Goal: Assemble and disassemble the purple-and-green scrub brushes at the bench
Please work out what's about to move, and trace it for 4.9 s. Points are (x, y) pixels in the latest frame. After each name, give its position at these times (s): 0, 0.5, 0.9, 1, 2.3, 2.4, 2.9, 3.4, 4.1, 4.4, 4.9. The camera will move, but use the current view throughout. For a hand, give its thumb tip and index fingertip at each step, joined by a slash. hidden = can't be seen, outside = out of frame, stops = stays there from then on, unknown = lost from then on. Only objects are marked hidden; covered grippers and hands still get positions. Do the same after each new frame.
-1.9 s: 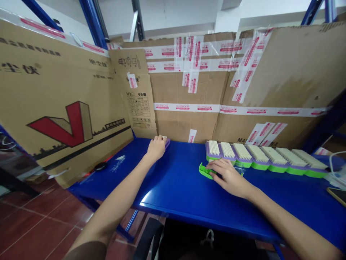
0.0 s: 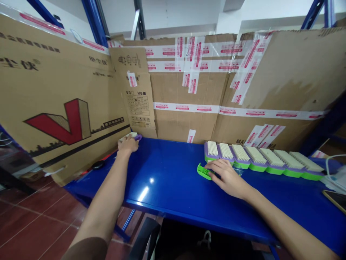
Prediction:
left hand: (138, 140)/(137, 138) (138, 140)/(136, 135) (139, 140)/(136, 135) (140, 139)/(137, 135) (142, 140)/(135, 136) (143, 141)/(135, 137) (144, 138)/(135, 137) (145, 138)/(135, 137) (141, 140)/(135, 136) (148, 137)/(139, 133) (190, 158)/(191, 156)

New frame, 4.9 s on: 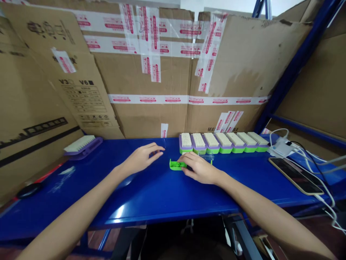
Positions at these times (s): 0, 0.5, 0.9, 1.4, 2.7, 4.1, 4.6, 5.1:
green plastic roller holder: (177, 165) (174, 165) (169, 158) (158, 149) (142, 147) (107, 144) (100, 141) (100, 142)
left hand: (162, 154)/(164, 151) (169, 168)/(169, 160) (164, 162)/(160, 158) (153, 154)/(152, 149) (137, 145)/(140, 143) (101, 148)/(104, 145) (98, 147)/(101, 140) (96, 148)/(102, 143)
right hand: (181, 169)/(176, 165) (180, 171)/(173, 165) (180, 170)/(173, 164) (186, 169)/(179, 168) (187, 171)/(180, 173) stops

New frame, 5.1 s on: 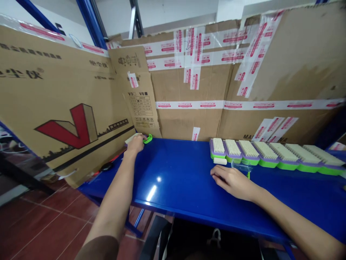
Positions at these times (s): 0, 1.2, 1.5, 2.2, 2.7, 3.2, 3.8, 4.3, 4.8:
clear plastic cover: (242, 170) (242, 170) hidden hidden hidden (215, 169) (182, 152) (144, 148) hidden
left hand: (143, 143)/(147, 140) (145, 140)/(141, 138) (146, 140)/(143, 138) (185, 150)/(186, 150) (188, 151)/(188, 152) (206, 172)/(207, 166) (181, 153)/(179, 153) (149, 147)/(142, 147) unknown
right hand: (215, 175)/(212, 177) (217, 169)/(214, 170) (225, 157)/(224, 159) (234, 160)/(232, 160) (229, 160)/(228, 160) (216, 169)/(209, 169) (215, 168)/(212, 166) (213, 173)/(210, 170) (214, 172)/(210, 167)

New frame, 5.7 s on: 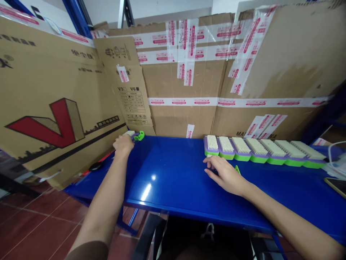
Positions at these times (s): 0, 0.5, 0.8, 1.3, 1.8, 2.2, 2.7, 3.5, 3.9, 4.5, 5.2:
small white sponge roller: (214, 157) (214, 157) (214, 157) (213, 157) (211, 161) (203, 162) (174, 133) (141, 129) (146, 133) (145, 136) (145, 136)
left hand: (135, 143)/(129, 139) (143, 134)/(140, 135) (166, 139)/(164, 140) (188, 151)/(187, 153) (200, 166)/(205, 159) (201, 165)/(202, 160) (172, 136)/(171, 133) (142, 131)/(138, 130) (146, 136)/(144, 135) (145, 137)/(143, 136) (144, 138)/(143, 136)
right hand: (207, 169)/(204, 164) (219, 156)/(218, 157) (224, 156)/(224, 159) (221, 160)/(219, 160) (217, 163)/(213, 160) (211, 164)/(207, 161) (211, 163)/(208, 151) (210, 164)/(207, 155) (209, 166)/(206, 158) (208, 168)/(206, 159) (209, 167)/(207, 156)

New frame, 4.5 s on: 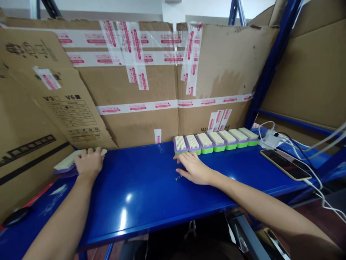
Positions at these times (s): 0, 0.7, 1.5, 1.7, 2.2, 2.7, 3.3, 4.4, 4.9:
metal spring with green plate: (180, 178) (180, 178) (180, 178) (180, 178) (177, 177) (150, 144) (96, 136) (86, 145) (88, 151)
left hand: (103, 154)/(100, 153) (101, 155)/(100, 153) (149, 153)/(148, 155) (169, 172)/(165, 176) (175, 181)/(173, 183) (136, 148)/(135, 150) (82, 143)/(79, 144) (80, 159)/(67, 161) (85, 163)/(68, 162)
right hand: (177, 170)/(174, 161) (178, 168)/(175, 158) (175, 176)/(181, 175) (174, 174)/(181, 174) (172, 170)/(179, 172) (174, 163)/(176, 155) (176, 165)/(177, 159) stops

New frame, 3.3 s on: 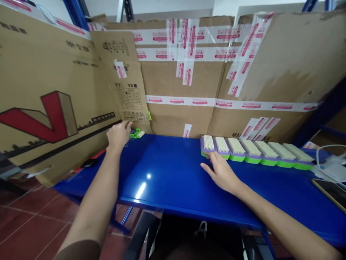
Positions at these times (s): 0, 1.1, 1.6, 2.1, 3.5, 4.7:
metal spring with green plate: (142, 119) (132, 125) (133, 131) (133, 133) stops
purple-and-green scrub brush: (208, 145) (208, 145) (208, 145) (208, 145) (207, 145) (205, 159)
left hand: (131, 123)/(129, 124) (127, 135)/(118, 134) (129, 139)/(119, 135) (131, 134)/(125, 134) (171, 144)/(164, 148) (171, 146)/(166, 148)
right hand: (202, 163)/(203, 157) (203, 165)/(203, 159) (203, 164)/(203, 159) (204, 163)/(203, 159) (206, 160)/(205, 145) (201, 167)/(198, 160)

